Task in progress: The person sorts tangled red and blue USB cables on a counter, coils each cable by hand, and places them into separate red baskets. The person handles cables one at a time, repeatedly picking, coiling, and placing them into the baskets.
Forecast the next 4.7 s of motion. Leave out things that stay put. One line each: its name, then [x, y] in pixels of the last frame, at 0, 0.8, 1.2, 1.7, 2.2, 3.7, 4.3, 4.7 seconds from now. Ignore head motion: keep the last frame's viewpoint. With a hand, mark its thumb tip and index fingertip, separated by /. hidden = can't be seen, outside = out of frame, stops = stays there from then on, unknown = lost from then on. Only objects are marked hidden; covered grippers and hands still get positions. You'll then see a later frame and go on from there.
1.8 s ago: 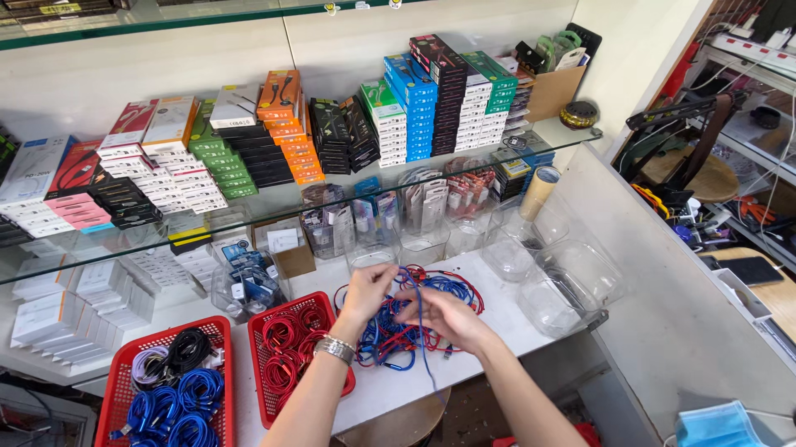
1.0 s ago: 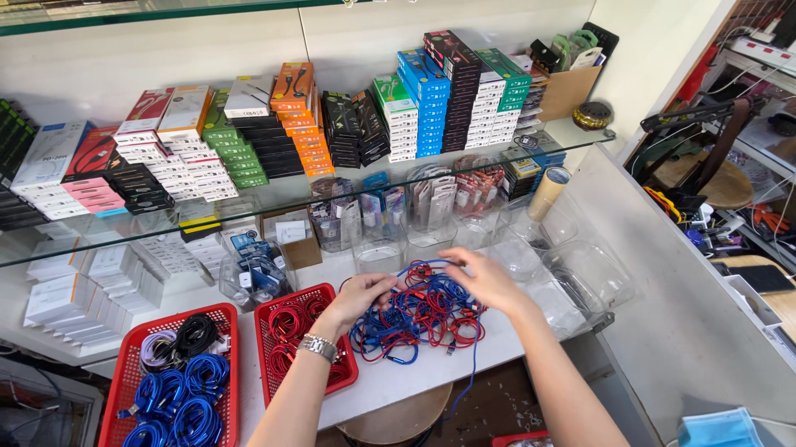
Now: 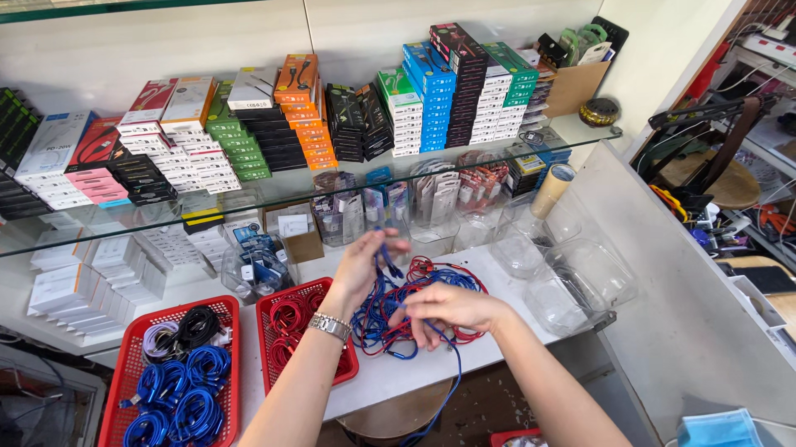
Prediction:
blue braided USB cable: [398, 283] [414, 265] [422, 288] [396, 254] [430, 251] [416, 281] [393, 281] [355, 301]
left hand: [379, 234]/[395, 236] [404, 246]/[422, 254] [416, 279]/[419, 306] [417, 254]/[408, 260] [417, 230]/[428, 237] [404, 275]/[413, 279] [380, 291]/[389, 290] [349, 310]/[350, 314]
right hand: [408, 316]/[395, 331] [412, 303]/[400, 311] [453, 278]/[447, 285] [429, 316]/[417, 320] [436, 291]/[422, 297] [428, 268]/[416, 262] [416, 277]/[410, 273] [364, 306]/[357, 301]

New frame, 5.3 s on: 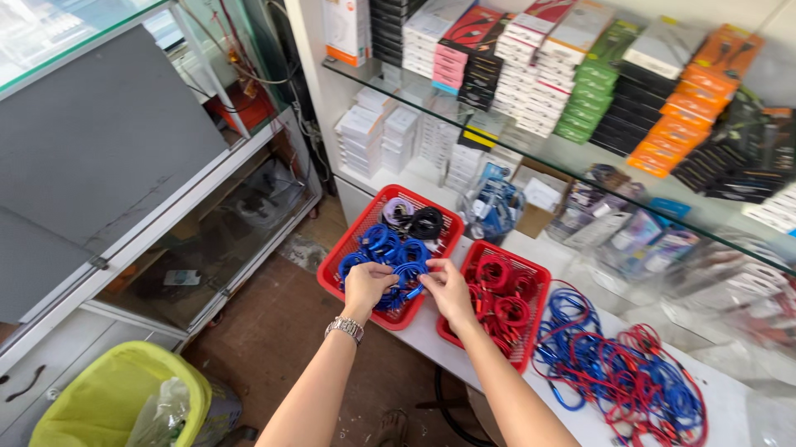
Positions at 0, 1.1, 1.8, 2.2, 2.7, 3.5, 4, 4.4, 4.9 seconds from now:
blue braided USB cable: [408, 277] [384, 289] stops
red braided USB cable: hidden hidden [676, 354] [704, 309] [721, 365] [657, 341] [627, 307] [684, 382] [683, 373]
left hand: [398, 278]/[391, 273] [530, 290]/[526, 292] [665, 357]/[669, 343] [679, 301]/[682, 310] [726, 360]/[723, 338] [678, 354]/[668, 349] [623, 299]/[624, 319] [685, 365]/[676, 373] [656, 353]/[660, 366]
right hand: [424, 278]/[427, 266] [554, 312]/[556, 306] [687, 364]/[684, 356] [745, 368]/[729, 375] [751, 346]/[730, 355] [657, 368]/[643, 357] [726, 439]/[707, 434] [696, 408]/[677, 403] outside

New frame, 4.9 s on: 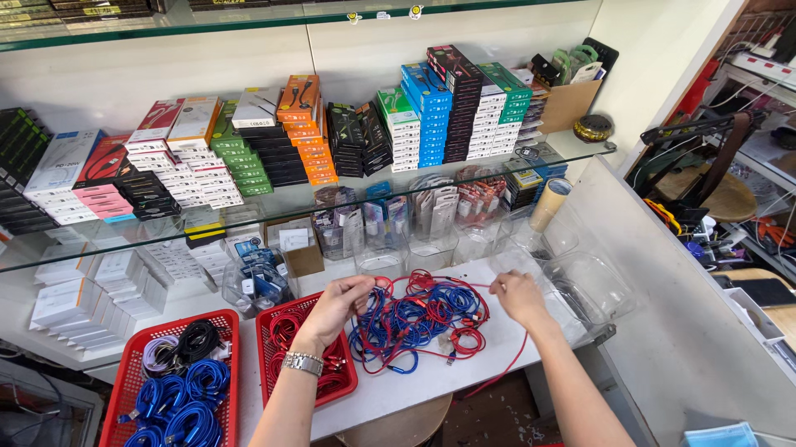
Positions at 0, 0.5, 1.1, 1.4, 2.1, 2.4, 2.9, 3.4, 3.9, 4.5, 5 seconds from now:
red braided USB cable: [417, 281] [414, 301] [413, 267] [418, 280] [388, 270] [373, 271] [407, 265] [378, 271] [394, 252] [415, 249] [387, 280]
left hand: [380, 286]/[393, 290] [402, 302]/[409, 302] [359, 261]/[362, 259] [405, 277]/[410, 276] [376, 252]/[394, 252] [367, 224]/[386, 228] [390, 271]/[400, 293] [389, 264]/[389, 276] [395, 237]/[407, 247] [403, 228]/[413, 243] [390, 263]/[387, 292]
right hand: [487, 280]/[486, 283] [434, 288]/[431, 275] [476, 286]/[466, 288] [429, 285]/[422, 289] [413, 295]/[410, 302] [374, 343]/[375, 357] [443, 241]/[438, 245] [408, 305]/[403, 315] [403, 304]/[391, 315] [431, 258]/[421, 263] [432, 259]/[428, 263]

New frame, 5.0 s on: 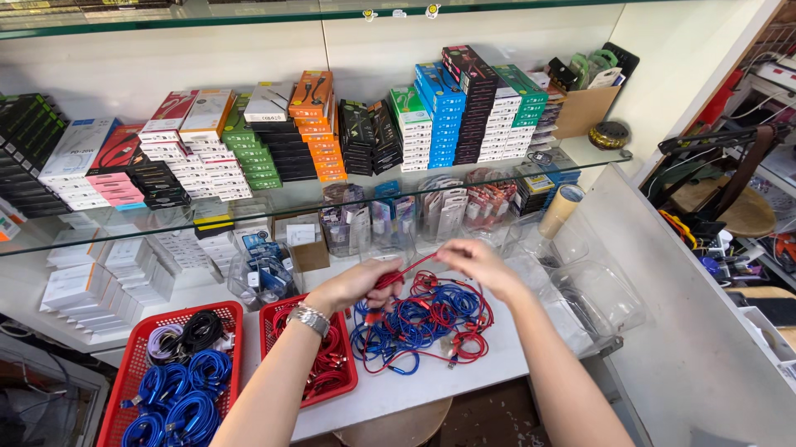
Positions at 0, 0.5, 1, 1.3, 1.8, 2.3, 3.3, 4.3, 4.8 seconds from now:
red braided USB cable: [393, 277] [372, 257] [401, 268] [365, 252] [399, 292] [416, 280] [404, 281] [306, 329] [286, 354]
left hand: [397, 260]/[393, 289] [395, 257]/[386, 264] [385, 246]/[391, 262] [384, 246]/[379, 255] [405, 269]/[420, 279] [416, 258]/[421, 268] [410, 289]/[410, 275] [312, 328]/[314, 324] [283, 368]/[280, 359]
right hand: [440, 258]/[435, 262] [400, 308]/[391, 308] [412, 280]/[404, 279] [386, 302]/[383, 293] [410, 280]/[408, 251] [425, 263]/[422, 259] [411, 284]/[417, 275] [326, 324]/[321, 316] [301, 358]/[304, 348]

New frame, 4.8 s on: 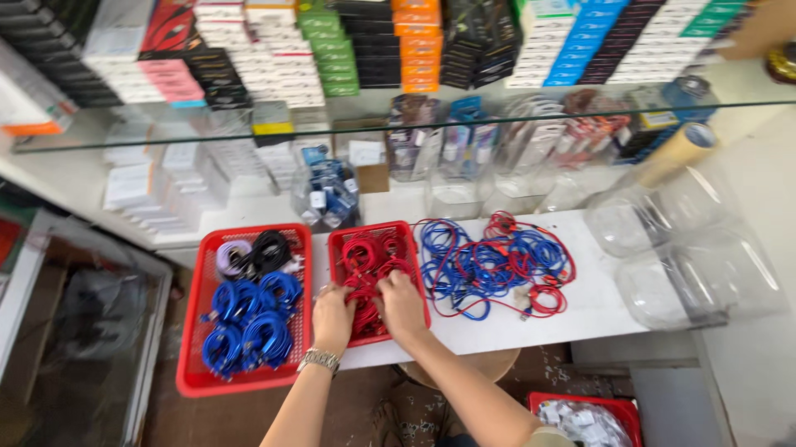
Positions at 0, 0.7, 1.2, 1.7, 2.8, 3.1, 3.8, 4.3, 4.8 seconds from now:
red braided USB cable: hidden [505, 262] [582, 186] [587, 315] [547, 262] [552, 255] [538, 252] [541, 270] [498, 225]
left hand: [354, 300]/[352, 290] [494, 258]/[484, 245] [516, 237]/[517, 226] [514, 251]/[513, 257] [523, 261]/[518, 259] [504, 237]/[513, 244] [474, 193]/[476, 199] [526, 252]/[517, 276] [510, 190]/[518, 199]
right hand: [376, 297]/[380, 287] [500, 278]/[504, 273] [676, 131]/[662, 135] [633, 261]/[653, 249] [579, 251]/[560, 255] [600, 282]/[582, 289] [614, 343]/[610, 353] [565, 280]/[555, 288] [480, 309]/[464, 310]

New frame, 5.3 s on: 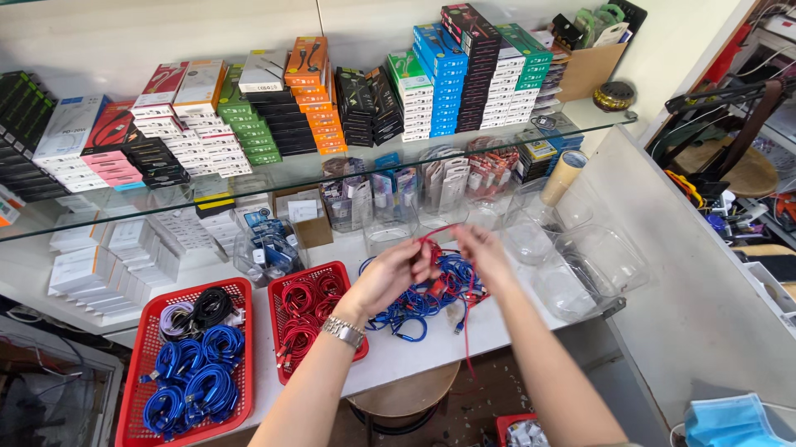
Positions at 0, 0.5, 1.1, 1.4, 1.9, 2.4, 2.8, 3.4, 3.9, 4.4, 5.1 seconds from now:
red braided USB cable: [433, 246] [437, 251] [430, 256] [440, 239] [430, 249] [409, 283] [402, 236] [425, 266] [433, 263] [366, 281] [332, 297]
left hand: [416, 243]/[423, 257] [417, 251]/[419, 272] [424, 250]/[421, 273] [436, 230]/[442, 234] [422, 231]/[430, 245] [427, 265]/[415, 284] [407, 222]/[411, 227] [422, 259]/[427, 270] [428, 262]/[434, 253] [367, 275]/[358, 268] [321, 312]/[317, 291]
right hand: [457, 231]/[451, 236] [464, 242]/[454, 247] [466, 253]/[457, 258] [434, 272]/[425, 278] [448, 253]/[440, 257] [455, 263]/[449, 263] [409, 279]/[400, 276] [430, 269]/[428, 254] [440, 256]/[434, 252] [380, 281]/[378, 277] [338, 288]/[344, 280]

